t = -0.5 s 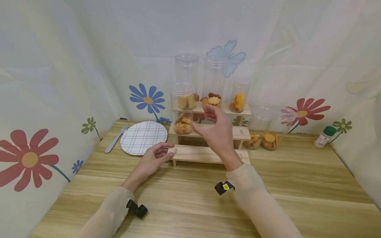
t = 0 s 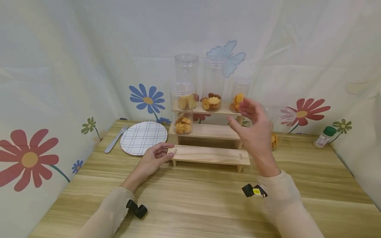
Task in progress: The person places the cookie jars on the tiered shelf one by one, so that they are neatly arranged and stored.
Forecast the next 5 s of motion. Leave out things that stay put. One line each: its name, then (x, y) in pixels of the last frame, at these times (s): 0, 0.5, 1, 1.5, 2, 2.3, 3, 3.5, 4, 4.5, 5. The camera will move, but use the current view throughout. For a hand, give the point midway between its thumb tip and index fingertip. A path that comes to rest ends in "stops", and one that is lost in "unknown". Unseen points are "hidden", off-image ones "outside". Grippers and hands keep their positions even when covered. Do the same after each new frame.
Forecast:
clear plastic cookie jar: (279, 129) (279, 129) (279, 129) (279, 129) (279, 129) (277, 129) (278, 129) (292, 119) (296, 110) (280, 106) (240, 112)
right hand: (230, 109) (271, 103) (289, 105) (287, 114) (276, 122) (271, 127) (271, 127) (284, 117) (290, 108) (271, 106) (235, 114)

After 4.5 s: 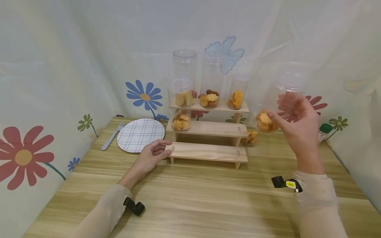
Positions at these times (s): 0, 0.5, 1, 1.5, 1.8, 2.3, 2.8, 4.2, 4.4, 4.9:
clear plastic cookie jar: (278, 104) (238, 110) (213, 108) (208, 109) stops
right hand: (270, 104) (233, 111) (209, 107) (205, 109) (206, 111) (206, 114) (216, 113) (264, 107) (262, 111) (252, 121)

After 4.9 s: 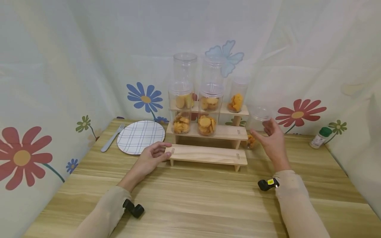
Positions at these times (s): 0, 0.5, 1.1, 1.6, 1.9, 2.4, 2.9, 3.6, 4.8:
clear plastic cookie jar: (255, 128) (256, 127) (259, 124) (270, 118) (273, 113) (260, 111) (248, 113) (241, 113) (240, 112)
right hand: (252, 123) (249, 126) (252, 124) (262, 115) (265, 110) (253, 111) (241, 113) (238, 114) (234, 121)

